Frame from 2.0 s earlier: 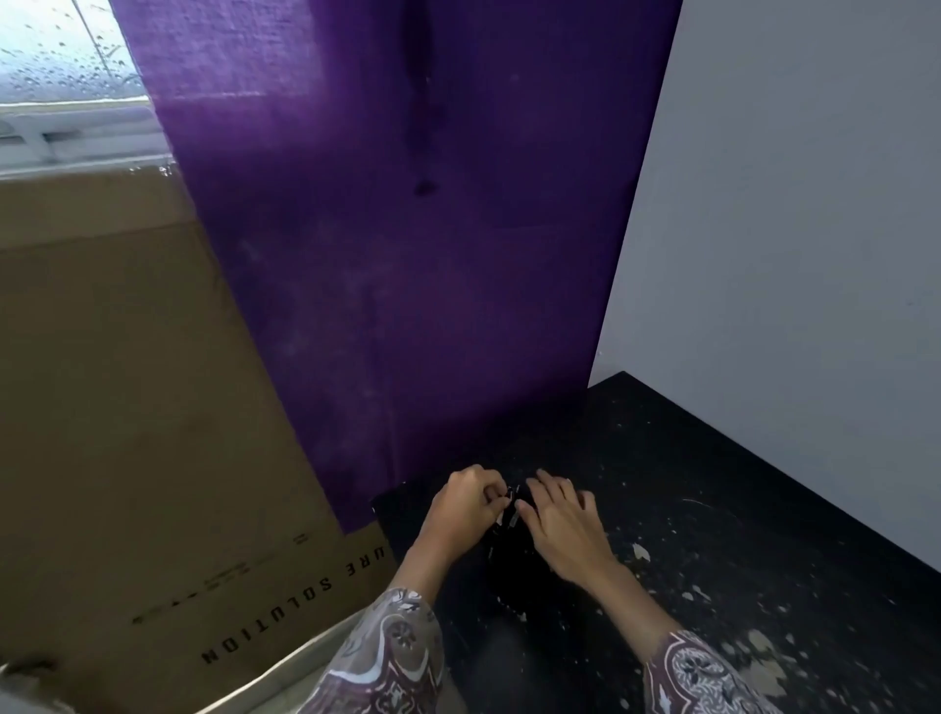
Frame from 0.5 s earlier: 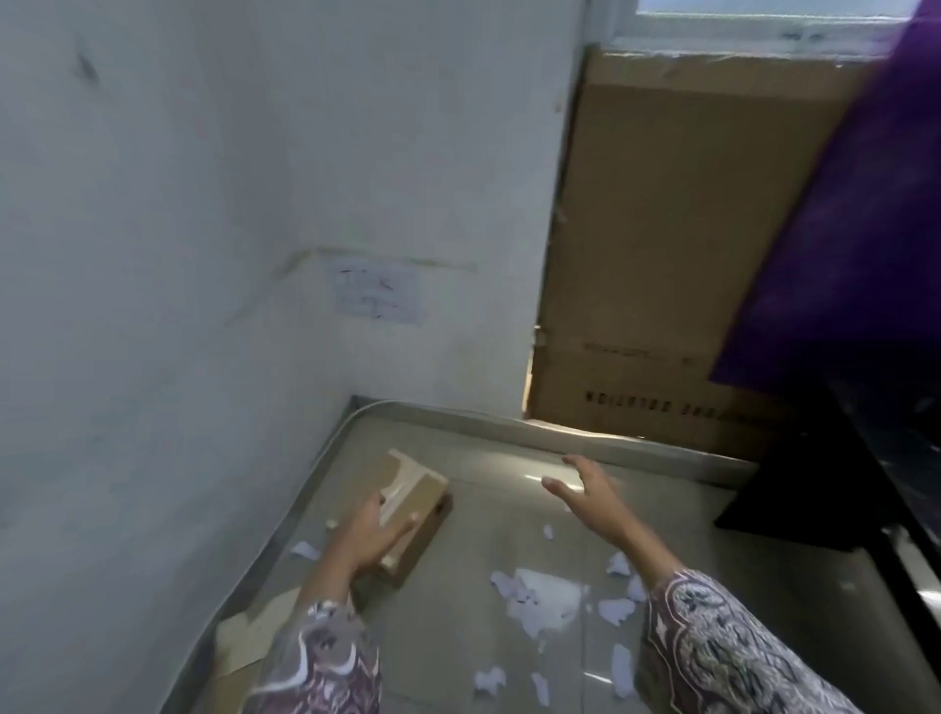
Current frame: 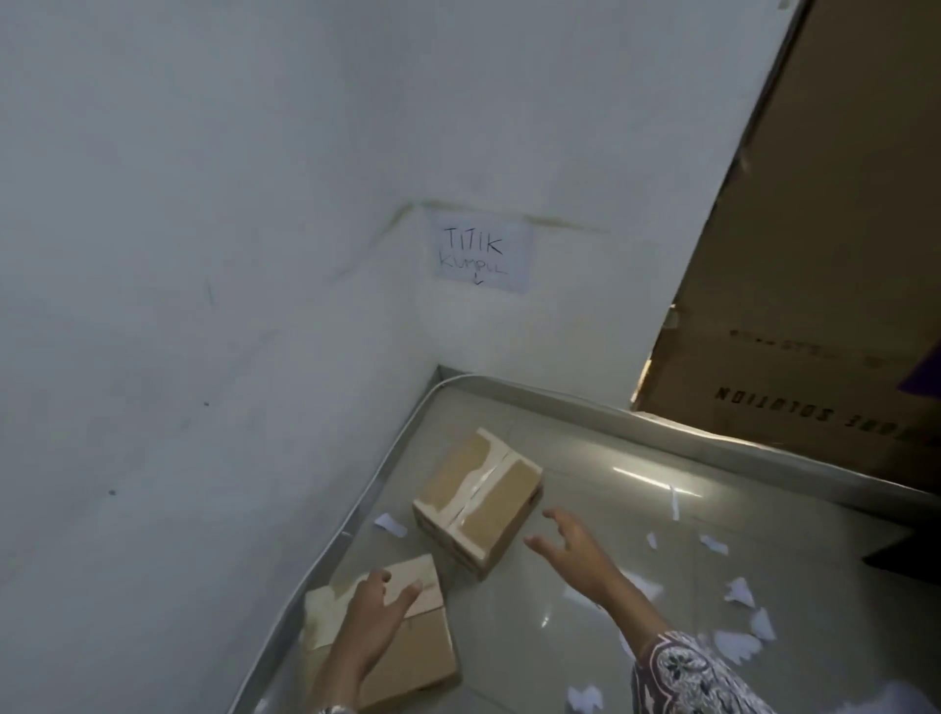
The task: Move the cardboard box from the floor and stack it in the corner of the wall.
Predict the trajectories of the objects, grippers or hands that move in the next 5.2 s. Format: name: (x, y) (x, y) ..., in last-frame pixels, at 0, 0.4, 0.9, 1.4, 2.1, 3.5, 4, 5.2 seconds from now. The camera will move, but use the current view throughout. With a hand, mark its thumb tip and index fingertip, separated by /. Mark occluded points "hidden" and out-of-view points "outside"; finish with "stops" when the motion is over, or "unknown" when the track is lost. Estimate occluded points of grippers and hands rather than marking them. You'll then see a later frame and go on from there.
cardboard box with torn centre seam: (478, 498) (478, 498) (474, 498) (478, 490) (484, 447) (471, 443) stops
cardboard box with one pale flap: (382, 633) (382, 633) (382, 633) (382, 633) (382, 633) (382, 633) (384, 632) (429, 531)
left hand: (419, 581)/(396, 580) (445, 519)/(433, 526) (466, 527)/(447, 537) (458, 522)/(441, 522) (456, 469)/(446, 446) (395, 489)/(393, 486) (342, 585)/(333, 581) (363, 554)/(366, 539)
right hand: (527, 537)/(539, 509) (506, 488)/(518, 470) (523, 480)/(532, 464) (528, 473)/(533, 465) (530, 454)/(533, 451) (466, 480)/(472, 470) (423, 554)/(429, 541) (486, 524)/(485, 515)

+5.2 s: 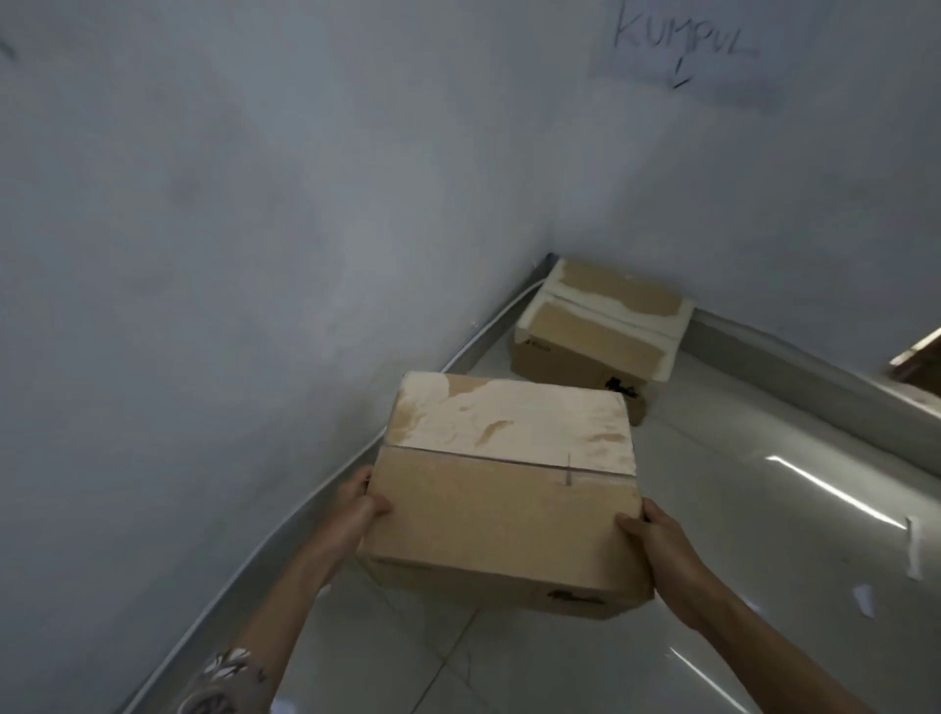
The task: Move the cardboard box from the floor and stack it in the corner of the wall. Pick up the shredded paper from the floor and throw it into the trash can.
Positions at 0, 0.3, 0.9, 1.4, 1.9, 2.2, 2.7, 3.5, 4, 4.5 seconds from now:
cardboard box with one pale flap: (503, 489) (572, 385) (622, 304) (623, 294) (622, 278) (610, 276) stops
printed paper strip: (551, 511) (551, 511) (551, 511) (551, 511) (551, 511) (551, 511) (551, 511) (551, 511) (549, 498) (448, 522)
left hand: (385, 504)/(396, 478) (453, 368)/(464, 340) (536, 273)/(551, 246) (538, 255)/(540, 231) (558, 227)/(540, 219) (555, 219)/(527, 214) (470, 372)/(458, 365) (438, 491)/(432, 481) (447, 495)/(443, 487) (449, 498)/(450, 499)
right hand: (617, 514)/(613, 495) (694, 411)/(680, 397) (715, 301)/(706, 293) (711, 290)/(709, 283) (709, 268)/(713, 256) (729, 241)/(733, 231) (644, 360)/(640, 351) (547, 496)/(558, 484) (544, 506)/(554, 502) (438, 504)/(451, 511)

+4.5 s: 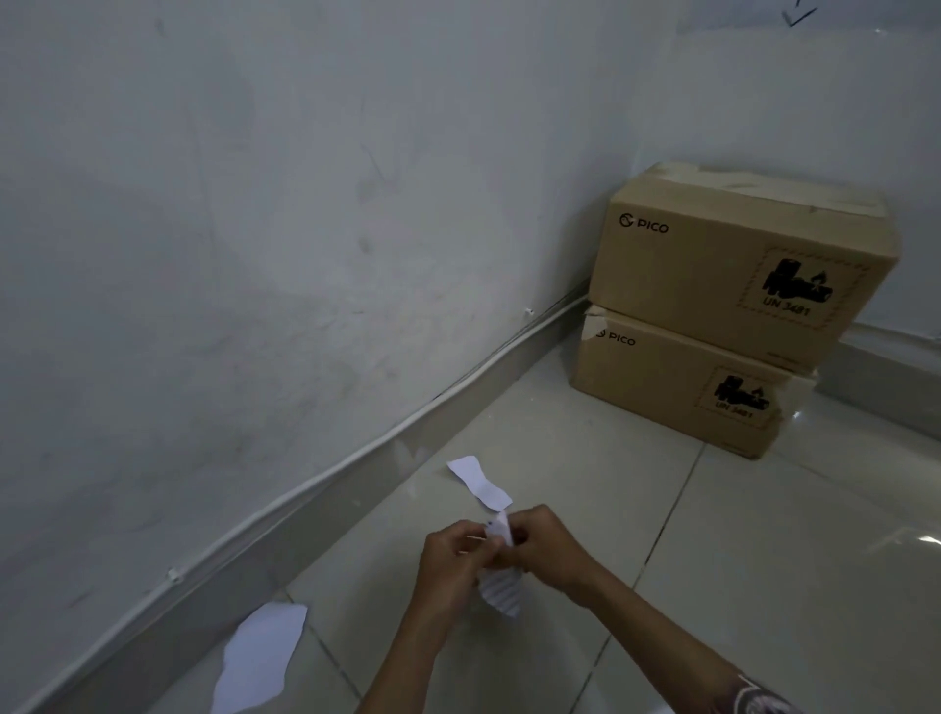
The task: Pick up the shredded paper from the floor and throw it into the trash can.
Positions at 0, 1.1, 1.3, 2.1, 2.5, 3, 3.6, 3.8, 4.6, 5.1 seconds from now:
printed paper strip: (500, 577) (273, 649) (285, 646) outside outside outside (214, 686) (377, 558) outside hidden
small wavy paper scrap: (479, 481) (476, 514) (465, 514) (292, 703) outside outside (356, 607) (480, 503) hidden hidden
wide white paper scrap: (259, 655) (259, 655) (287, 641) outside outside outside (209, 654) (387, 518) outside hidden
short printed paper scrap: hidden hidden hidden outside outside outside (384, 620) (497, 533) outside hidden
left hand: (500, 536)/(503, 537) (271, 633)/(262, 635) (283, 641)/(277, 644) (177, 706)/outside outside outside (225, 623)/(190, 646) (372, 519)/(355, 524) outside unknown
right hand: (480, 548)/(505, 556) (484, 528)/(489, 530) (465, 528)/(484, 529) (309, 705)/outside outside outside (382, 602)/(384, 600) (503, 514)/(519, 511) unknown

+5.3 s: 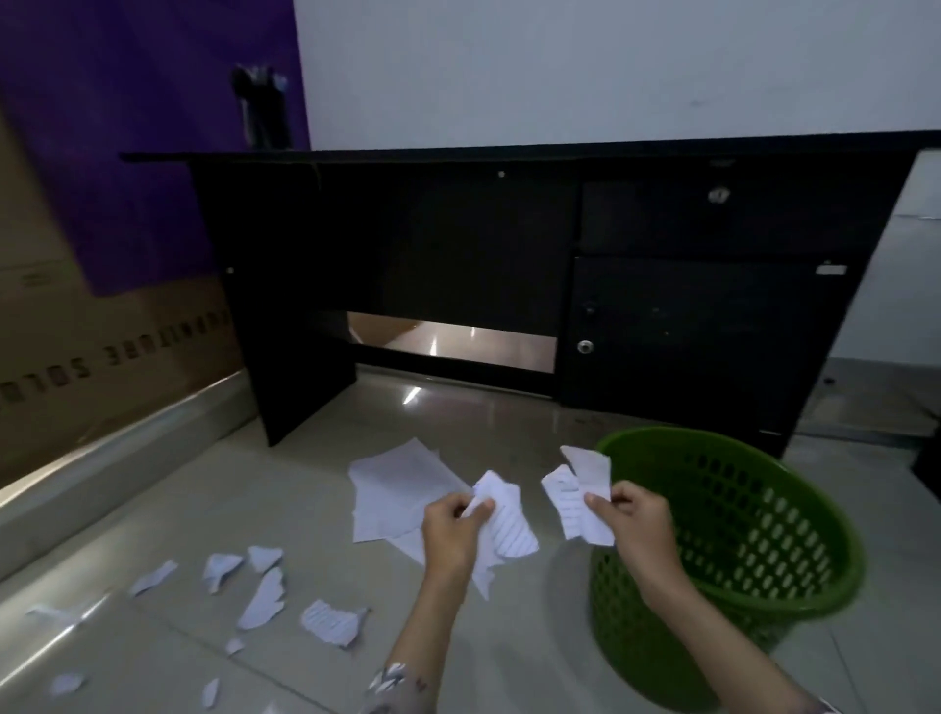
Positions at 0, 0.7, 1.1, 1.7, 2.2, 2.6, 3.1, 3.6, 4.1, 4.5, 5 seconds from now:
crumpled paper scrap: hidden hidden hidden outside outside outside outside outside outside outside (449, 546)
small oblong paper scrap: hidden hidden hidden outside outside outside outside outside outside (288, 692) (498, 502)
left hand: (490, 507)/(479, 525) (604, 463)/(594, 462) (472, 500)/(463, 497) outside outside outside outside outside outside outside (456, 532)/(449, 536)
right hand: (586, 497)/(599, 520) (702, 506)/(706, 514) (637, 469)/(631, 467) (399, 609)/(393, 618) outside outside outside outside outside (279, 699)/(289, 698) (488, 496)/(502, 507)

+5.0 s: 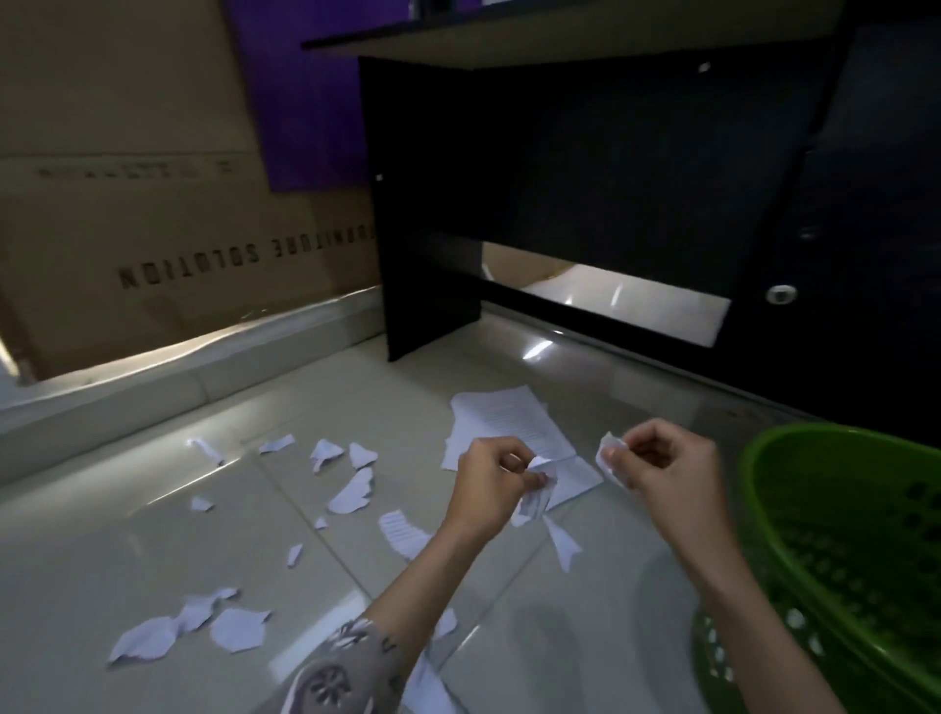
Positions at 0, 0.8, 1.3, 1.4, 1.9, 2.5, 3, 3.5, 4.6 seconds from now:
rounded paper scrap: (144, 639) (144, 639) (144, 639) (144, 639) (144, 639) (175, 627) (180, 598) (199, 605) (129, 595)
creased paper scrap: (196, 611) (196, 611) (196, 611) (196, 611) (196, 611) (196, 611) (196, 611) (204, 614) (140, 602)
oval paper scrap: (240, 629) (240, 629) (240, 629) (240, 629) (240, 629) (240, 629) (240, 629) (244, 623) (283, 538)
left hand: (549, 480)/(538, 480) (830, 462)/(818, 443) (501, 409)/(491, 398) (430, 421)/(418, 412) (130, 565)/(111, 566) (164, 633)/(177, 603) (192, 609)/(188, 603) (192, 611)/(182, 600) (134, 602)/(131, 606)
right hand: (599, 447)/(616, 464) outside (651, 430)/(646, 435) (573, 427)/(568, 434) (323, 486)/(314, 492) (250, 557)/(237, 563) (256, 591)/(250, 585) (258, 617)/(263, 600) (302, 538)/(298, 545)

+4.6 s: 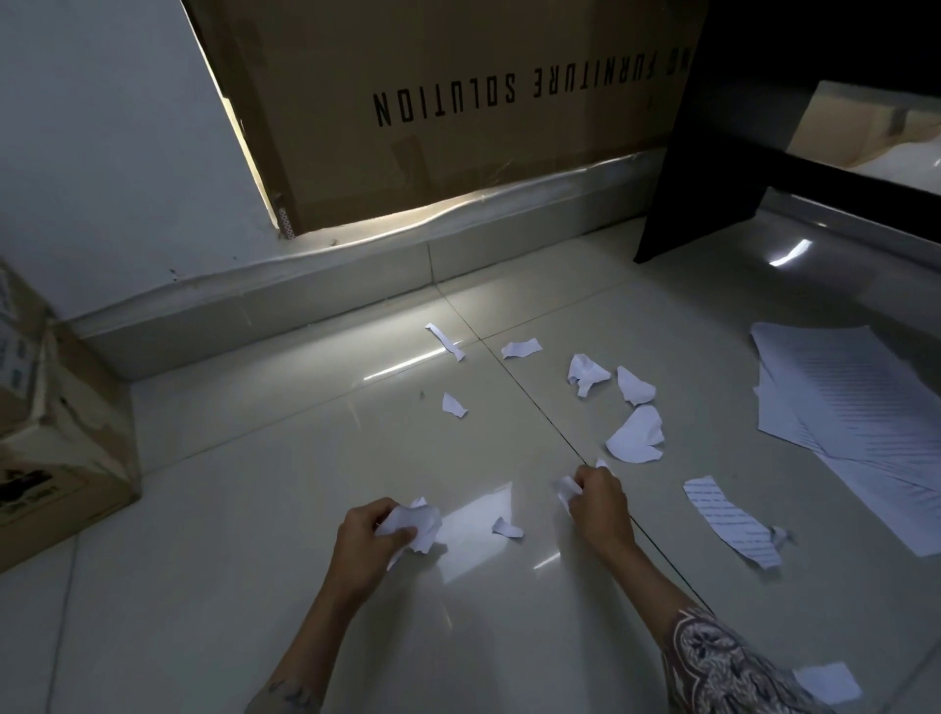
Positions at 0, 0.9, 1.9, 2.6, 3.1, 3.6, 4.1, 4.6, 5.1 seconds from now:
rounded paper scrap: (412, 526) (413, 527) outside hidden hidden hidden hidden hidden hidden
creased paper scrap: (422, 536) (425, 538) outside hidden hidden hidden hidden hidden hidden
oval paper scrap: (568, 490) (500, 525) outside hidden hidden hidden hidden hidden hidden
left hand: (413, 531)/(410, 535) (413, 532)/(415, 535) outside unknown
right hand: (573, 486)/(586, 503) (503, 528)/(520, 541) outside unknown

